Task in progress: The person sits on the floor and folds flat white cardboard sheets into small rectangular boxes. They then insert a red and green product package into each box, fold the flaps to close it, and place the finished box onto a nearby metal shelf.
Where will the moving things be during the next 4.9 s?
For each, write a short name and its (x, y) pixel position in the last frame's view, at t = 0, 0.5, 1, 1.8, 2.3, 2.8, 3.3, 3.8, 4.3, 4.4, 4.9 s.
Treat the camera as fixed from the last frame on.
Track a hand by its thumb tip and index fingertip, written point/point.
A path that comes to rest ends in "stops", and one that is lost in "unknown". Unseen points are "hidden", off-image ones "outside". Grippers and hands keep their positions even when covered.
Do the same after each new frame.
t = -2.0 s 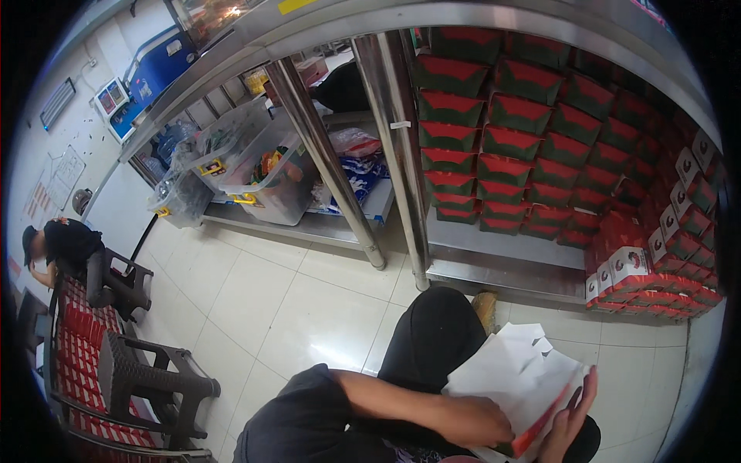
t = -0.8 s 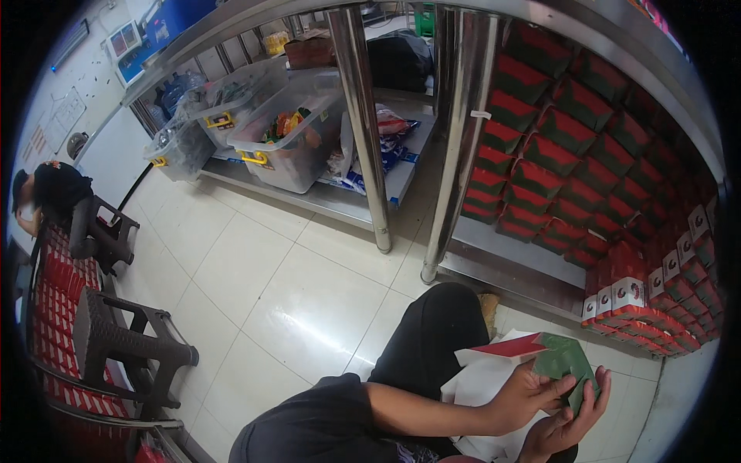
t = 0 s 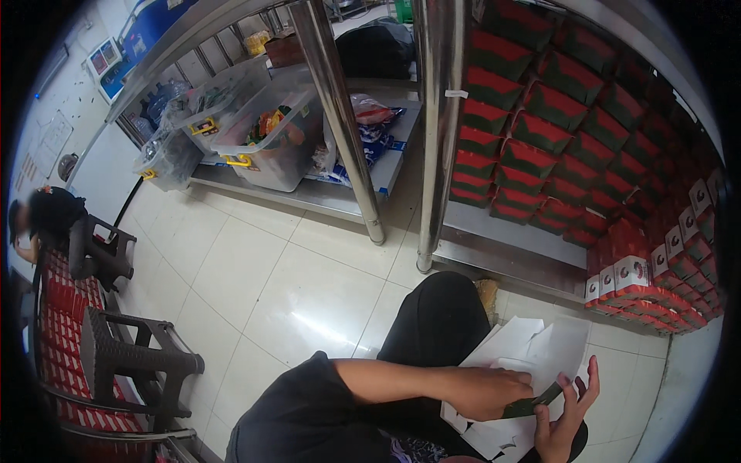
red and green cardboard food box: (540, 373) (516, 393) (497, 404) (526, 404) (505, 400) (516, 372) (512, 377) (502, 366) (500, 374) (500, 374) (528, 387)
left hand: (502, 406)/(524, 398) (489, 418)/(496, 423) (519, 397)/(531, 382) (518, 351)/(536, 346) (516, 365)/(516, 361) (478, 361)/(494, 334) (479, 380)/(503, 359) (508, 392)/(519, 347) (489, 370)/(495, 346) (488, 365)/(492, 345) (498, 377)/(524, 326)
right hand: (550, 397)/(566, 374) (519, 412)/(530, 395) (521, 428)/(516, 408) (577, 400)/(568, 387) (581, 389)/(565, 375) (537, 404)/(550, 376) (539, 407)/(550, 387) (515, 409)/(532, 386) (522, 402)/(522, 387) (518, 403)/(515, 388) (562, 405)/(578, 378)

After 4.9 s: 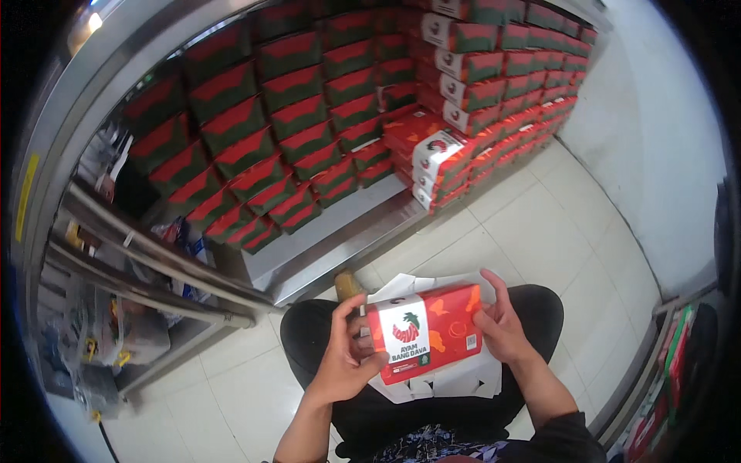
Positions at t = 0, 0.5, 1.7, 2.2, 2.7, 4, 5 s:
red and green cardboard food box: (425, 332) (416, 134) (424, 120) stops
red and green cardboard food box: hidden (439, 332) (418, 332) (421, 333) (457, 323) (440, 260) (413, 277)
left hand: (385, 352)/(363, 299) (420, 157)/(375, 151) (438, 409)/(443, 358) (436, 398)/(451, 351) (448, 398)/(464, 340) (463, 326)/(440, 278) (401, 269)/(397, 246)
right hand: (478, 313)/(478, 273) (504, 245)/(489, 224) (514, 254)/(504, 247) (515, 248)/(505, 241) (514, 252)/(506, 243) (433, 331)/(441, 295) (460, 347)/(459, 328)

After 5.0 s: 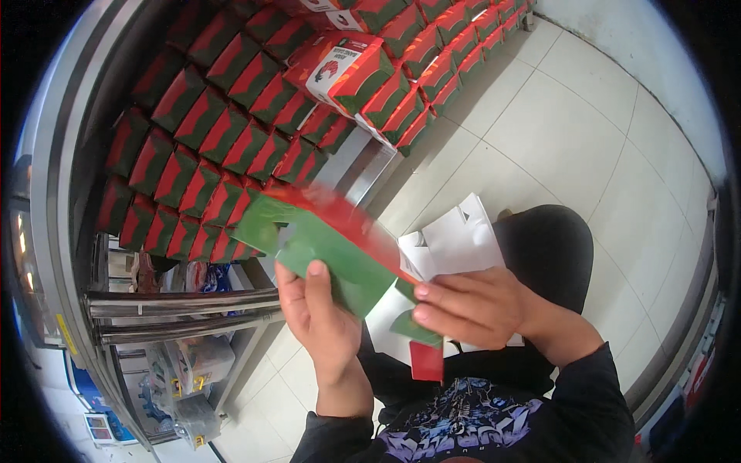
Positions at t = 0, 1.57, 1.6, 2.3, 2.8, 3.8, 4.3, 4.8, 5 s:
red and green cardboard food box: (342, 260) (430, 277) (430, 275) (410, 273) (424, 241) (362, 253) (420, 255) (401, 263) (403, 265)
left hand: (318, 261)/(314, 234) (420, 323)/(432, 317) (424, 326)/(434, 318) (382, 245)/(391, 235) (371, 251)/(380, 228) (414, 279)/(409, 264) (414, 308)/(421, 299) (415, 325)/(424, 303) (408, 316)/(394, 279)
right hand: (436, 319)/(416, 304) (425, 316)/(410, 309) (427, 309)/(411, 297) (449, 290)/(449, 284) (425, 319)/(403, 317) (426, 297)/(414, 250) (422, 284)/(440, 260) (416, 309)/(413, 298) (415, 316)/(411, 307)

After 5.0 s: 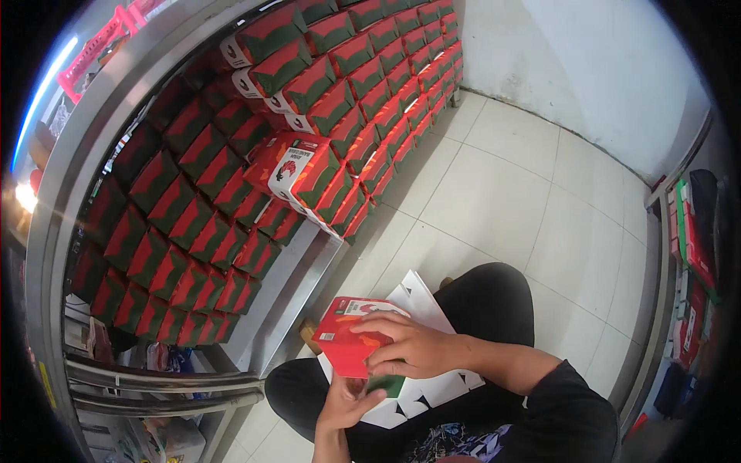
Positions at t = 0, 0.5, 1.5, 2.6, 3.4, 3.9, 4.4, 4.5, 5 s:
red and green cardboard food box: (361, 338) (356, 369) (361, 357) (354, 362) (366, 350) (364, 352) (356, 357) (357, 355) (368, 362)
left hand: (374, 381)/(355, 352) (335, 352)/(306, 344) (327, 362)/(327, 346) (327, 396)/(314, 377) (317, 374)/(310, 354) (340, 376)/(319, 359) (320, 371)/(311, 361) (319, 372)/(306, 360) (336, 392)/(311, 354)
right hand: (380, 379)/(375, 372) (353, 371)/(338, 348) (383, 312)/(381, 316) (394, 342)/(375, 326) (401, 318)/(394, 310) (399, 338)/(384, 317) (389, 344)/(386, 323) (395, 336)/(385, 319) (396, 336)/(390, 300)

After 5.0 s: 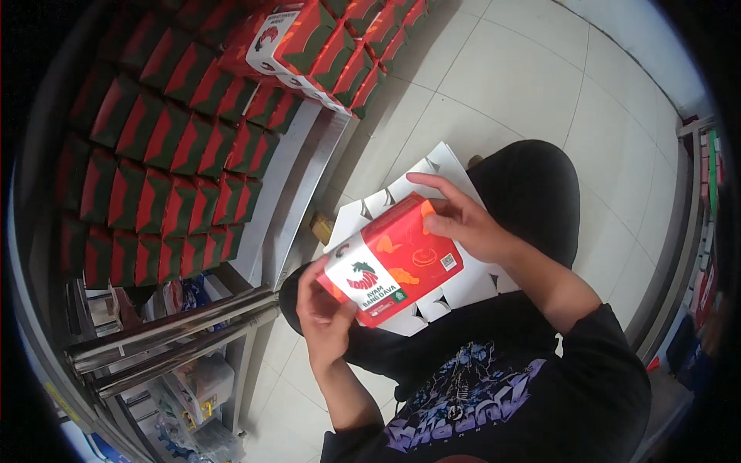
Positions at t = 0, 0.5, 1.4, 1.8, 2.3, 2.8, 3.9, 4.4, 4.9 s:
red and green cardboard food box: (390, 262) (219, 159) (246, 26) stops
red and green cardboard food box: (428, 220) (428, 220) (428, 220) (428, 220) (411, 242) (409, 244) (360, 285) (370, 275) (328, 236)
left hand: (355, 302)/(321, 258) (220, 218)/(216, 199) (258, 18)/(228, 37) (284, 12)/(225, 35) (472, 307)/(460, 261) (461, 307)/(462, 275) (339, 274)/(317, 233) (317, 252)/(305, 229) (358, 267)/(330, 237)
right hand: (423, 226)/(411, 181) (453, 178)/(419, 165) (435, 227)/(415, 201) (428, 225)/(414, 197) (519, 150)/(506, 142) (514, 147)/(503, 139) (422, 349)/(397, 314) (433, 297)/(413, 259) (410, 283)/(397, 244)

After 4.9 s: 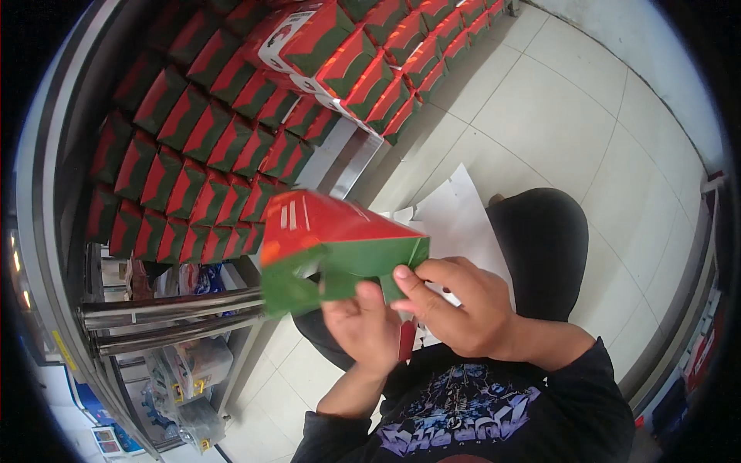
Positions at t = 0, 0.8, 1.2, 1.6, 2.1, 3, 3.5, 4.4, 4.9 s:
red and green cardboard food box: (342, 255) (429, 278) (432, 296) (400, 267) (371, 282) (356, 297) (406, 274) (417, 257) (381, 274)
left hand: (363, 285)/(344, 254) (434, 321)/(446, 319) (444, 333)/(441, 329) (441, 307)/(428, 268) (352, 269)/(353, 252) (389, 310)/(371, 276) (407, 340)/(410, 330) (410, 315)/(423, 302) (399, 306)/(390, 276)
right hand: (407, 306)/(400, 271) (443, 305)/(425, 295) (452, 295)/(431, 268) (460, 235)/(444, 196) (411, 321)/(395, 322) (394, 332)/(382, 286) (423, 314)/(419, 293) (427, 273)/(431, 262) (429, 304)/(412, 294)

